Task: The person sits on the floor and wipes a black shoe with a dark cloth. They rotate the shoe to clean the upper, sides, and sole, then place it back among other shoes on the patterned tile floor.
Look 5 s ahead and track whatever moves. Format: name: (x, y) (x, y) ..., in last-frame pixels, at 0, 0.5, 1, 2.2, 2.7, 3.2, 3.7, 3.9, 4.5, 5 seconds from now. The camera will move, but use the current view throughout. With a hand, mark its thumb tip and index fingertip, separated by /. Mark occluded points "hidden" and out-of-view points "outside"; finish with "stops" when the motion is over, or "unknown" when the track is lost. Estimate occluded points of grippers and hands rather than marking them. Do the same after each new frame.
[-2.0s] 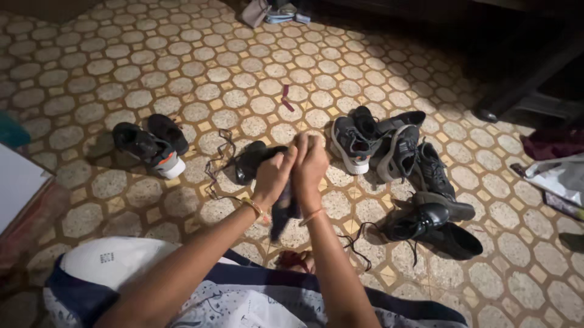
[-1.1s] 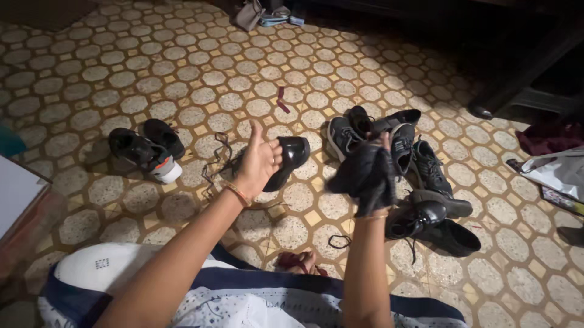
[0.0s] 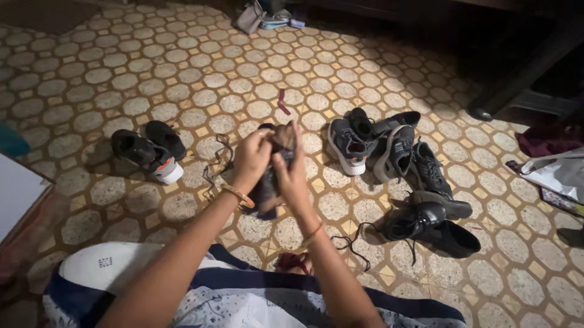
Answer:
black leather shoe without laces: (266, 169) (292, 203) (264, 178) (295, 170) (292, 174) (294, 170) (292, 169) (290, 170) (293, 173) (284, 186)
dark cloth: (272, 178) (319, 178) (276, 165) (329, 171) (315, 177) (315, 174) (312, 174) (313, 176) (313, 179) (300, 190)
left hand: (268, 138)/(273, 135) (309, 169)/(302, 182) (271, 137)/(282, 157) (294, 148)/(290, 157) (303, 153)/(299, 150) (300, 149)/(295, 142) (293, 145)/(291, 141) (293, 143)/(292, 141) (303, 199)/(280, 160) (284, 216)/(258, 193)
right hand: (274, 155)/(295, 124) (329, 137)/(332, 129) (273, 158)/(279, 142) (332, 135)/(316, 135) (319, 147)/(309, 139) (321, 145)/(320, 134) (316, 145)/(318, 132) (317, 146)/(314, 134) (312, 149)/(310, 136) (287, 160)/(285, 147)

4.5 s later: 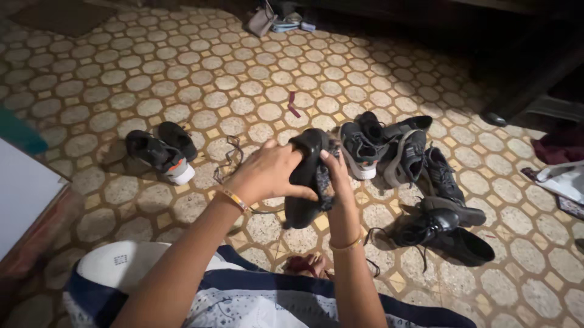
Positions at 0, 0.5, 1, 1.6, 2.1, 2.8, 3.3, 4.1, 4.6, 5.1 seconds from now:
black leather shoe without laces: (306, 176) (296, 189) (306, 175) (292, 177) (310, 153) (317, 163) (294, 144) (287, 156) (286, 161) (300, 157)
dark cloth: (326, 182) (311, 192) (323, 179) (317, 190) (331, 190) (329, 188) (289, 209) (333, 184) (311, 177) (355, 179)
left hand: (316, 202)/(294, 162) (296, 218)/(270, 194) (294, 137)/(321, 160) (307, 160)/(319, 163) (293, 132)/(315, 163) (300, 145)/(332, 152) (259, 129)/(296, 129) (303, 174)/(302, 160) (298, 184)/(299, 175) (290, 141)/(302, 140)
right hand: (325, 152)/(323, 139) (299, 162)/(297, 149) (341, 146)/(323, 147) (329, 145)/(330, 142) (299, 162)/(296, 154) (348, 151)/(357, 150) (321, 158)/(310, 157) (308, 153)/(321, 148) (304, 156)/(318, 154) (396, 145)/(384, 145)

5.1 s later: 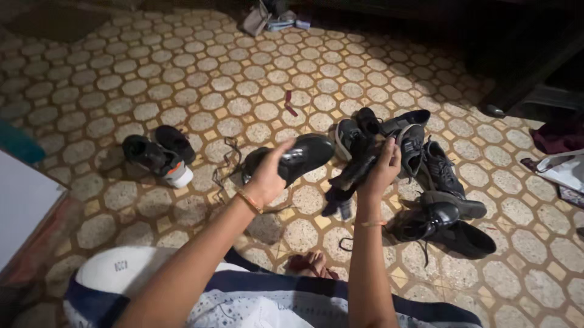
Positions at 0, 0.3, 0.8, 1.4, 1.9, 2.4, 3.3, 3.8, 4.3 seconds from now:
black leather shoe without laces: (297, 158) (288, 162) (295, 177) (300, 174) (276, 153) (282, 143) (263, 134) (275, 137) (263, 131)
dark cloth: (352, 178) (296, 174) (334, 187) (313, 199) (277, 196) (313, 176) (278, 174) (277, 192) (289, 162)
left hand: (286, 142)/(298, 140) (279, 139)/(307, 150) (301, 160)/(316, 161) (284, 155)/(297, 158) (256, 130)/(285, 139) (247, 123)/(296, 131) (253, 127)/(277, 123) (251, 120)/(283, 129) (256, 134)/(286, 139)
right hand: (392, 142)/(380, 143) (295, 164)/(292, 155) (354, 146)/(353, 144) (332, 147)/(336, 150) (274, 176)/(282, 173) (300, 157)/(314, 147) (275, 162)/(273, 143) (274, 163)/(272, 146) (278, 156)/(281, 147)

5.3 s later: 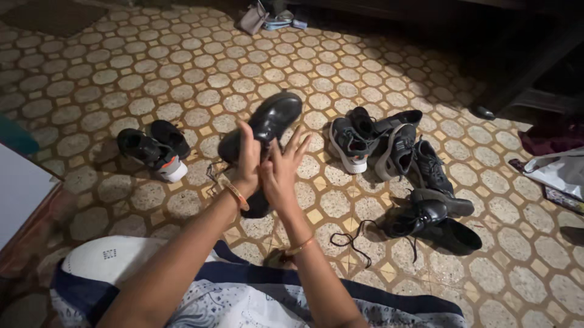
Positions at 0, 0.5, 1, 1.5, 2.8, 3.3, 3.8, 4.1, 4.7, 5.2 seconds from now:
black leather shoe without laces: (263, 127) (273, 124) (268, 123) (266, 127) (286, 140) (277, 133) (281, 137) (268, 142) (253, 140) (257, 156)
dark cloth: (259, 196) (275, 185) (274, 202) (270, 194) (311, 178) (266, 206) (323, 192) (265, 202) (328, 186) (293, 184)
left hand: (237, 123)/(274, 122) (236, 112)/(280, 127) (255, 126)/(280, 139) (257, 134)/(277, 145) (249, 126)/(277, 153) (234, 111)/(281, 121) (270, 120)/(269, 146) (235, 112)/(252, 114) (243, 104)/(248, 122) (265, 137)/(264, 144)
right hand: (264, 156)/(267, 136) (267, 157)/(263, 144) (274, 153)/(282, 135) (278, 150)/(282, 144) (302, 161)/(289, 145) (326, 149)/(304, 150) (302, 148)/(313, 136) (286, 165)/(298, 149) (385, 154)/(361, 142) (323, 170)/(307, 170)

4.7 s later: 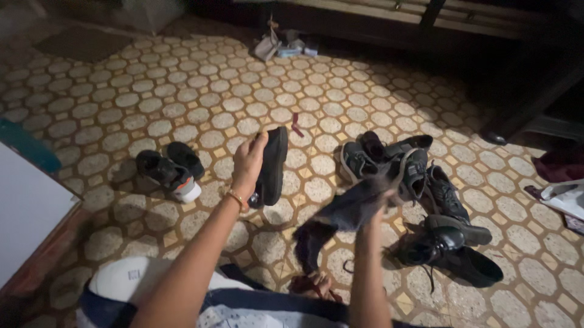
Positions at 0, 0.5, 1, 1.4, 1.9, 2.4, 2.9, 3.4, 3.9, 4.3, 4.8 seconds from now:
black leather shoe without laces: (272, 166) (273, 181) (283, 190) (273, 195) (293, 209) (308, 199) (314, 194) (315, 191) (322, 177) (293, 152) (321, 196)
dark cloth: (342, 211) (306, 208) (340, 162) (304, 196) (293, 244) (326, 203) (345, 185) (348, 173) (366, 174) (297, 196) (376, 188)
left hand: (264, 132)/(267, 148) (281, 163)/(280, 169) (276, 162)/(286, 169) (303, 172)/(302, 183) (330, 213)/(311, 221) (312, 186)/(290, 195) (304, 172)/(295, 178) (297, 170)/(308, 182) (296, 162)/(327, 168) (266, 145)/(279, 142) (343, 237)/(344, 224)
right hand: (399, 181)/(375, 168) (336, 194)/(320, 194) (343, 163)/(334, 162) (306, 169)/(307, 176) (309, 196)/(300, 200) (345, 170)/(322, 171) (349, 173)/(348, 169) (354, 176)/(357, 167) (352, 178)/(351, 177) (283, 201)/(284, 191) (359, 188)/(352, 187)

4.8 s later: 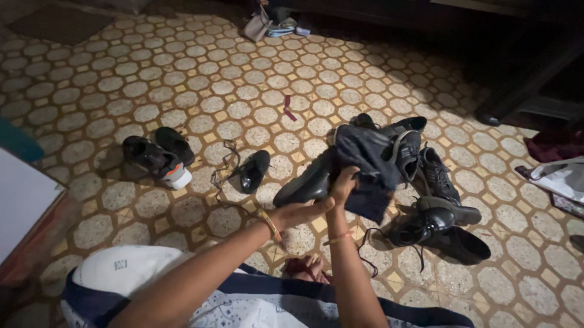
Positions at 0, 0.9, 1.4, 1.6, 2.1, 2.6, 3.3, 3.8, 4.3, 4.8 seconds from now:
black leather shoe without laces: (310, 179) (285, 158) (277, 155) (269, 151) (266, 144) (263, 144) (287, 159) (296, 164) (288, 161) (291, 158)
dark cloth: (367, 170) (326, 153) (323, 153) (309, 155) (294, 162) (288, 171) (336, 158) (347, 155) (338, 155) (339, 154)
left hand: (332, 219)/(334, 207) (313, 204)/(303, 180) (306, 206)/(300, 168) (305, 198)/(299, 162) (290, 179)/(284, 146) (290, 179)/(284, 145) (308, 203)/(298, 171) (314, 196)/(302, 179) (320, 198)/(312, 148) (308, 182)/(298, 191)
right hand: (350, 171)/(344, 170) (324, 164)/(314, 168) (317, 160)/(315, 164) (298, 172)/(303, 179) (289, 182)/(290, 181) (282, 186)/(284, 188) (322, 164)/(323, 159) (333, 154)/(332, 149) (320, 160)/(318, 153) (341, 148)/(338, 144)

